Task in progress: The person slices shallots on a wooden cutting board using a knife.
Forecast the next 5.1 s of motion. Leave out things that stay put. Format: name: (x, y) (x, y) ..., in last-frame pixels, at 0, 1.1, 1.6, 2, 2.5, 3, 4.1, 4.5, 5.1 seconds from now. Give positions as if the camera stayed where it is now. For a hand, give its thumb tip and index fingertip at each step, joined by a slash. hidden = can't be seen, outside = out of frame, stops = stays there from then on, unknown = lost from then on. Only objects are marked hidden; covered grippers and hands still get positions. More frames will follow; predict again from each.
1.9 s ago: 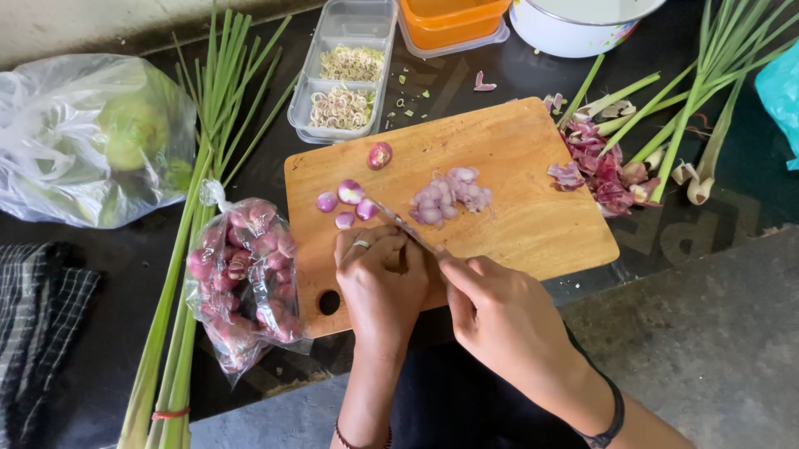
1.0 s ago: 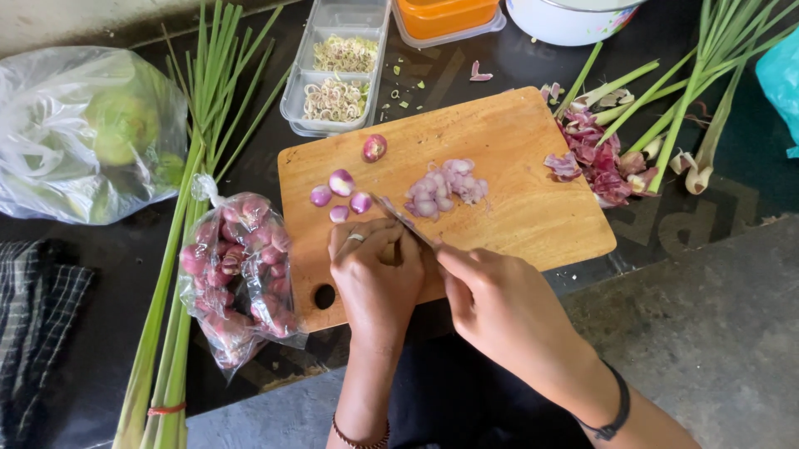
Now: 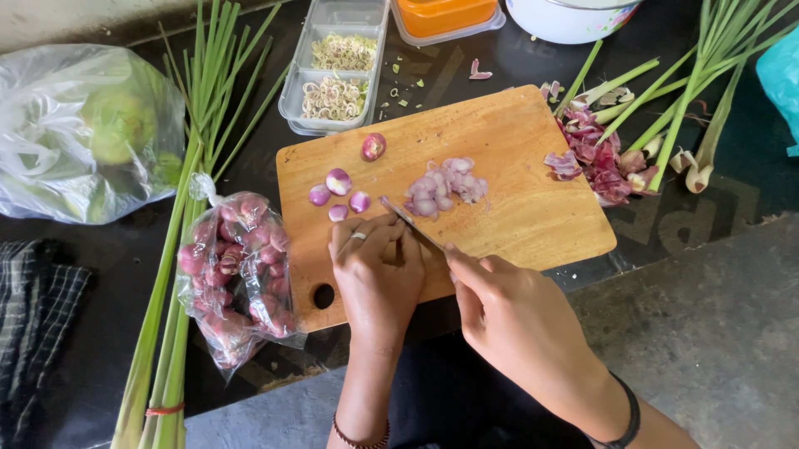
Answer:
small kitchen knife: (429, 241) (421, 238) (415, 231) (413, 234) (419, 236) stops
left hand: (399, 230)/(402, 233) (402, 235)/(403, 243) (402, 236)/(402, 253) (401, 237)/(401, 247) (401, 237)/(402, 242) (397, 238)/(399, 237) (400, 236)/(400, 237) (399, 240)/(400, 247) (396, 235)/(396, 246)
right hand: (462, 282)/(453, 252) (454, 284)/(442, 251) (445, 275)/(435, 247) (441, 278)/(429, 242) (449, 282)/(438, 251) (450, 291)/(435, 249) (448, 283)/(443, 255) (446, 282)/(438, 257) (444, 285)/(432, 253)

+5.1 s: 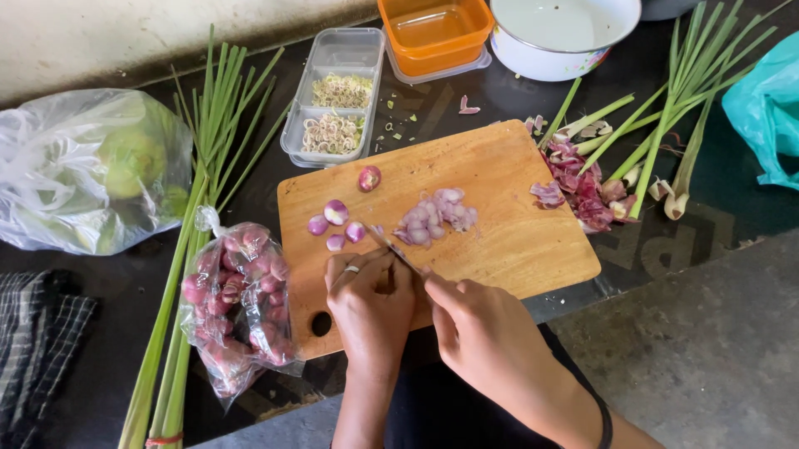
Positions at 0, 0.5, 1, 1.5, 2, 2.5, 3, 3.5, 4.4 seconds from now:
left hand: (393, 261)/(393, 272) (395, 261)/(396, 268) (393, 261)/(393, 264) (391, 259)/(389, 252) (390, 265)/(388, 256) (391, 263)/(389, 257) stops
right hand: (440, 310)/(428, 279) (438, 302)/(432, 283) (448, 320)/(435, 284) (442, 306)/(439, 278) (441, 308)/(436, 281) (441, 310)/(435, 280) (437, 308)/(427, 275) (449, 323)/(438, 286) (448, 288)/(446, 272)

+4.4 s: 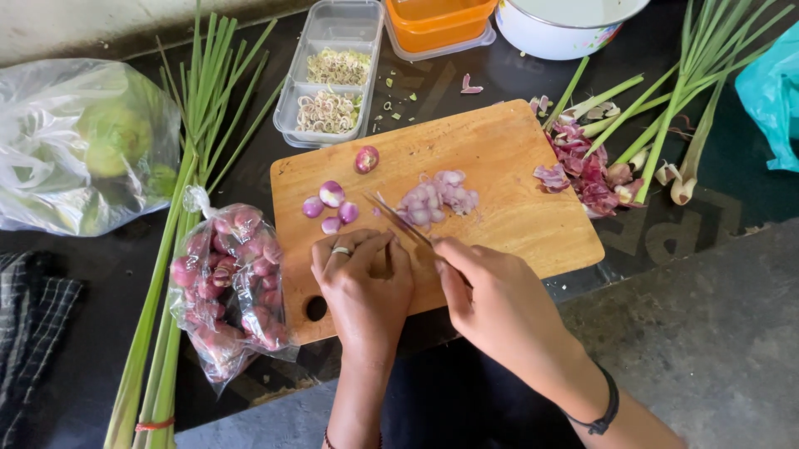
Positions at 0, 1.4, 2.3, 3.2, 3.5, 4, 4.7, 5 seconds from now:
small kitchen knife: (423, 239) (460, 236) (425, 262) (432, 238) (421, 247) (424, 248) (436, 243) (443, 242)
partly sliced peeled shallot: hidden (403, 221) (390, 241) (391, 248) (392, 246) stops
left hand: (391, 243)/(388, 238) (415, 230)/(413, 223) (389, 247)/(381, 235) (400, 258)/(382, 235) (402, 263)/(384, 236) (401, 257)/(384, 235) stops
right hand: (444, 268)/(442, 252) (455, 260)/(462, 228) (435, 289)/(435, 268) (444, 266)/(442, 236) (441, 280)/(434, 242) (445, 279)/(438, 243) (452, 287)/(446, 236) (456, 277)/(461, 248)

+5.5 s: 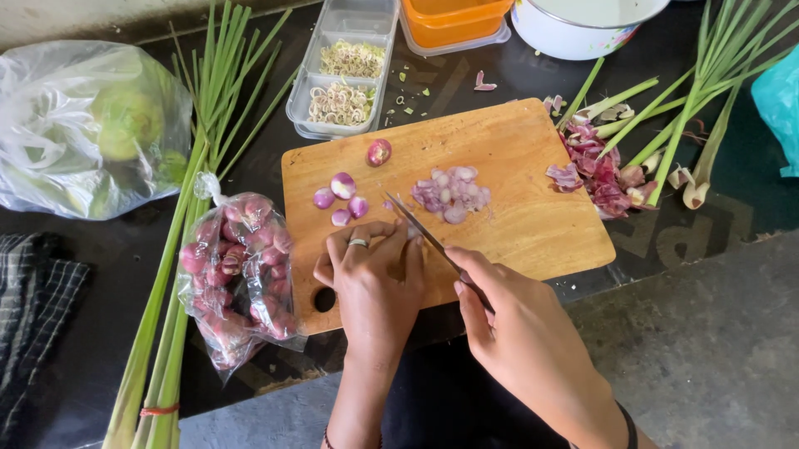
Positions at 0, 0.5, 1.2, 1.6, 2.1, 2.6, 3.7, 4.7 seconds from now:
small kitchen knife: (439, 248) (432, 242) (436, 252) (435, 245) (432, 249) (414, 233) (432, 247) (425, 243)
left hand: (415, 241)/(405, 223) (414, 241)/(410, 230) (414, 246)/(408, 237) (415, 245)/(408, 231) (413, 244)/(408, 236) (411, 245)/(408, 231) (410, 243)/(410, 241) (408, 246)/(410, 248)
right hand: (459, 291)/(453, 249) (456, 294)/(445, 251) (471, 309)/(449, 261) (458, 292)/(446, 252) (459, 298)/(444, 256) (445, 284)/(429, 244) (460, 296)/(446, 258) (452, 291)/(438, 253)

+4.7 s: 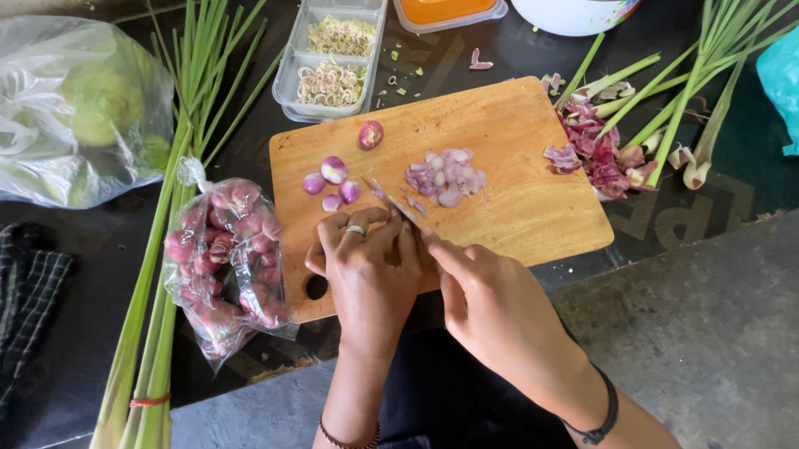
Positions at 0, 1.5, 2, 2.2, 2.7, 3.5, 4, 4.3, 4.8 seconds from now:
small kitchen knife: (419, 227) (414, 228) (413, 226) (427, 241) (442, 228) (428, 228) (440, 234) (432, 230) (432, 238)
right hand: (447, 276)/(433, 237) (450, 287)/(433, 241) (446, 281)/(431, 237) (467, 300)/(442, 250) (467, 272)/(456, 235) (458, 272)/(444, 238) (468, 278)/(458, 241) (465, 284)/(451, 242) (465, 287)/(449, 245)

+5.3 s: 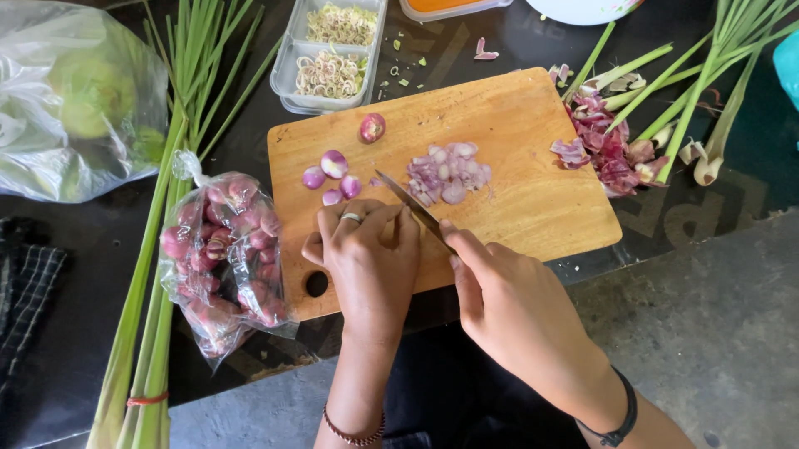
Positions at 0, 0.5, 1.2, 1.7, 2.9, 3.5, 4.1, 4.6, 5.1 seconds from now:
small kitchen knife: (432, 224) (444, 229) (446, 230) (426, 216) (451, 207) (431, 233) (448, 231) (470, 232) (461, 244)
pile of shallot slices: (447, 172) (447, 172) (447, 172) (447, 172) (457, 166) (472, 173) stops
left hand: (406, 216)/(400, 218) (400, 209)/(391, 215) (398, 208)/(397, 210) (389, 212)/(363, 179) (393, 218)/(379, 183) (397, 219)/(369, 186) (396, 223)/(387, 192) (403, 223)/(393, 200) (405, 226)/(400, 211)
right hand: (459, 268)/(452, 233) (474, 278)/(463, 236) (473, 274)/(462, 237) (451, 262)/(445, 222) (470, 246)/(468, 216) (453, 273)/(449, 236) (470, 273)/(460, 228) (486, 270)/(479, 222) (470, 281)/(467, 235)

